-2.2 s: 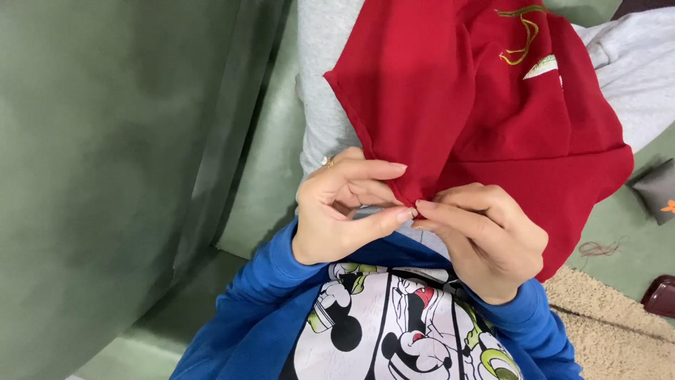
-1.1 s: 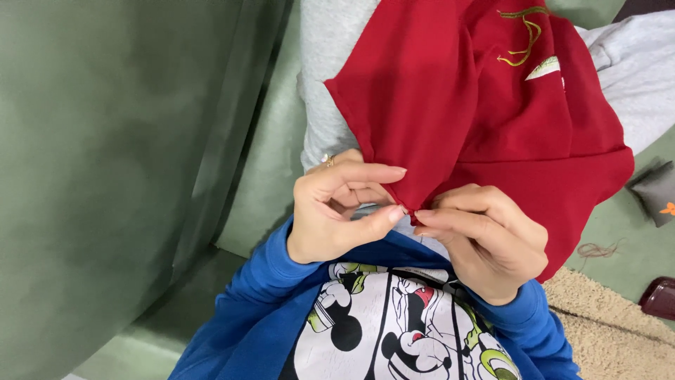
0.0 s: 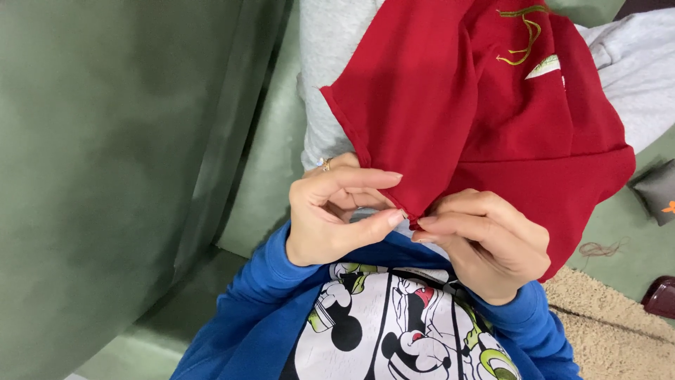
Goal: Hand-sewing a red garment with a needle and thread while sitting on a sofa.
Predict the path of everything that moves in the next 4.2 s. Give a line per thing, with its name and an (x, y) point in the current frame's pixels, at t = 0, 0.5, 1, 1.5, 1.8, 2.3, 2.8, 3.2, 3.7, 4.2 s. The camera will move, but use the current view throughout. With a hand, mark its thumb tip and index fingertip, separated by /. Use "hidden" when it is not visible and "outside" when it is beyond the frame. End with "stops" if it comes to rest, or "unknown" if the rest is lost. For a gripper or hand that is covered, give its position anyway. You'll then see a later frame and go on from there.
red embroidered garment: (491, 117) (492, 118) (490, 119) (487, 119) (487, 120) (487, 120) (491, 121) (490, 121) (487, 135) (504, 125)
sewing needle with thread: (412, 221) (412, 226) (411, 217) (405, 215) (406, 217) (407, 218) (414, 212) (414, 176) (490, 130) (442, 138)
left hand: (402, 218)/(392, 177) (404, 221)/(398, 177) (402, 214)/(391, 172) (395, 205)/(386, 170) (396, 210)/(388, 172) (400, 214)/(391, 174) (407, 209)/(406, 161) (402, 181)/(412, 152) (394, 190)/(401, 156) (380, 179)/(413, 162)
right hand: (410, 232)/(426, 219) (409, 227)/(425, 221) (412, 217)/(420, 206) (407, 221)/(417, 208) (411, 218)/(419, 211) (404, 227)/(420, 213) (413, 213)/(425, 204) (407, 178)/(431, 161) (526, 84)/(521, 116) (439, 140)/(440, 121)

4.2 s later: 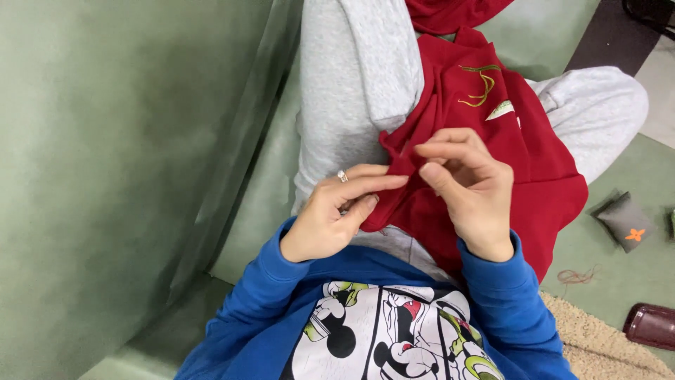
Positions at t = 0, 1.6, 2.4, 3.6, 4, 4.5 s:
red embroidered garment: (472, 148) (473, 156) (475, 151) (465, 149) (462, 149) (452, 146)
sewing needle with thread: (424, 160) hidden hidden hidden hidden (389, 202)
left hand: (373, 195)/(401, 179) (387, 204)/(382, 201) (420, 161)/(411, 192) (356, 148)/(360, 127) (362, 165)/(354, 139) (376, 198)/(372, 166)
right hand: (422, 162)/(422, 146) outside/(644, 100) (493, 226)/(492, 234) (417, 180)/(418, 185) (419, 183)/(420, 188) (396, 200)/(396, 194)

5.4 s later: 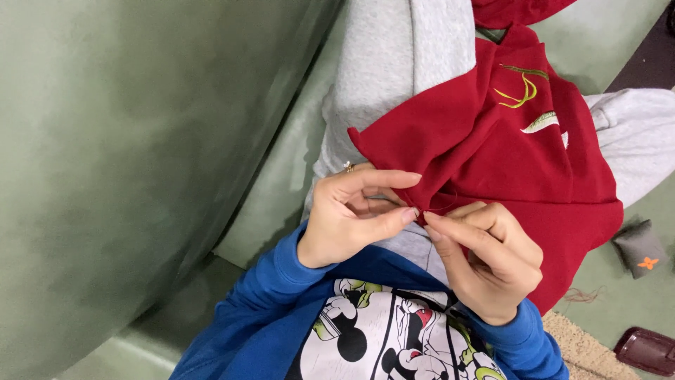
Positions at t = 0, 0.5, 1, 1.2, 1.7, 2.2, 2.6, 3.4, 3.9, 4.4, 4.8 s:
sewing needle with thread: (422, 221) (420, 226) (421, 228) (423, 224) (415, 223) (417, 229) (416, 232) (418, 235) (420, 227) stops
left hand: (415, 217)/(414, 180) (414, 223)/(413, 183) (416, 227)/(414, 181) (416, 229)/(409, 175) (409, 208)/(403, 185) (410, 220)/(405, 184) (411, 226)/(408, 184) (414, 230)/(409, 184) (411, 224)/(404, 182) (405, 216)/(400, 177) (407, 218)/(402, 180)
right hand: (426, 222)/(436, 215) (416, 232)/(433, 220) (417, 232)/(434, 224) (421, 228)/(436, 220) (422, 225)/(431, 217) (426, 227)/(430, 222) (423, 235)/(431, 225) (411, 240)/(436, 229) (428, 220)/(432, 216) (431, 217)/(436, 216) (422, 224)/(431, 219)

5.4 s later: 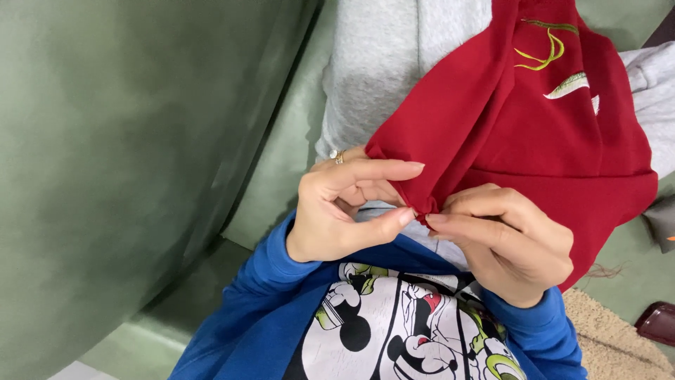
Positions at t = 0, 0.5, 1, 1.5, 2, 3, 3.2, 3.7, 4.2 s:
red embroidered garment: (523, 133) (524, 133) (524, 134) (523, 134) (523, 135) (531, 137) (534, 139) (547, 142) (536, 141)
sewing needle with thread: (422, 220) (422, 224) (421, 213) (423, 209) (421, 213) (427, 217) (443, 207) (457, 177) hidden
left hand: (416, 215)/(415, 167) (415, 213)/(416, 175) (420, 205)/(413, 171) (408, 195)/(408, 165) (412, 203)/(411, 165) (422, 213)/(433, 169) (441, 215)/(450, 169) (425, 185)/(446, 174) (427, 188)/(436, 146)
right hand: (434, 223)/(435, 217) (434, 222)/(433, 219) (430, 206)/(431, 201) (434, 202)/(438, 201) (435, 208)/(437, 207) (440, 221)/(435, 210) (444, 204)/(450, 200) (459, 182)/(473, 173) (608, 113)/(601, 134)

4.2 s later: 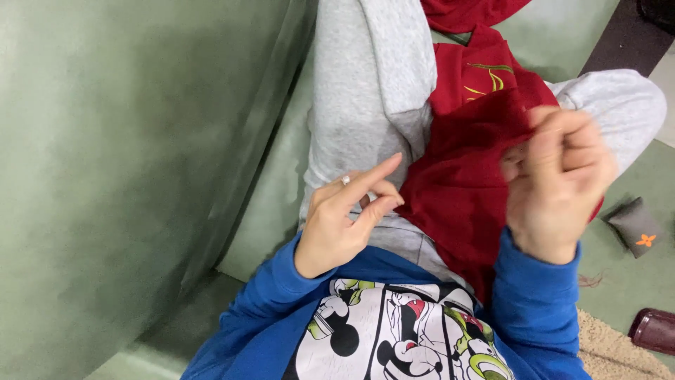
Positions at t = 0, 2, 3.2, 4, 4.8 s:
sewing needle with thread: hidden hidden (450, 186) (423, 195) (407, 214)
left hand: (398, 197)/(399, 160) (386, 179)/(390, 166) (396, 186)/(374, 169) (414, 216)/(388, 196) (415, 219)/(427, 215)

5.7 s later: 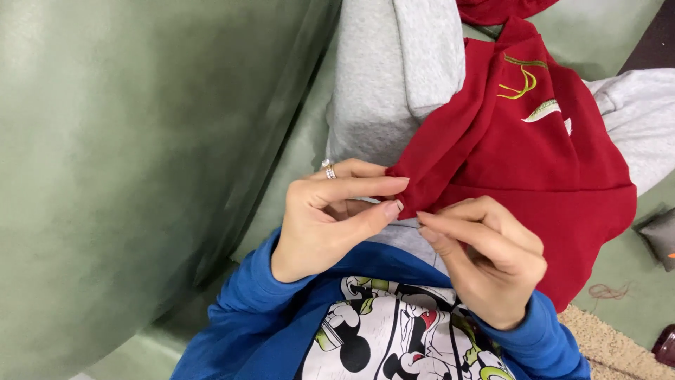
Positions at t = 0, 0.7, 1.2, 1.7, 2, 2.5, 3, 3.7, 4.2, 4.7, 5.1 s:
red embroidered garment: (515, 155) (512, 154) (511, 155) (511, 155) (511, 155) (513, 155) (513, 155) (513, 156) (518, 160) (535, 164) (530, 169)
sewing needle with thread: (415, 222) (410, 221) (412, 226) (411, 234) (413, 235) (413, 232) (406, 228) (410, 233) (406, 200) (433, 208) (583, 144)
left hand: (399, 209)/(400, 181) (403, 217)/(401, 188) (405, 224)/(402, 198) (406, 230)/(400, 202) (408, 235)/(403, 202) (408, 232)/(402, 207) (401, 218)/(397, 204) (405, 227)/(398, 200) (411, 225)/(412, 158) (434, 224)/(449, 160) (442, 223)/(449, 138)
right hand: (420, 225)/(428, 215) (414, 227)/(423, 216) (417, 229)/(425, 222) (407, 238)/(423, 227) (411, 234)/(427, 230) (413, 234)/(427, 225) (415, 233)/(422, 223) (411, 235)/(422, 228) (405, 237)/(440, 216) (437, 212)/(441, 206) (604, 128)/(596, 144)

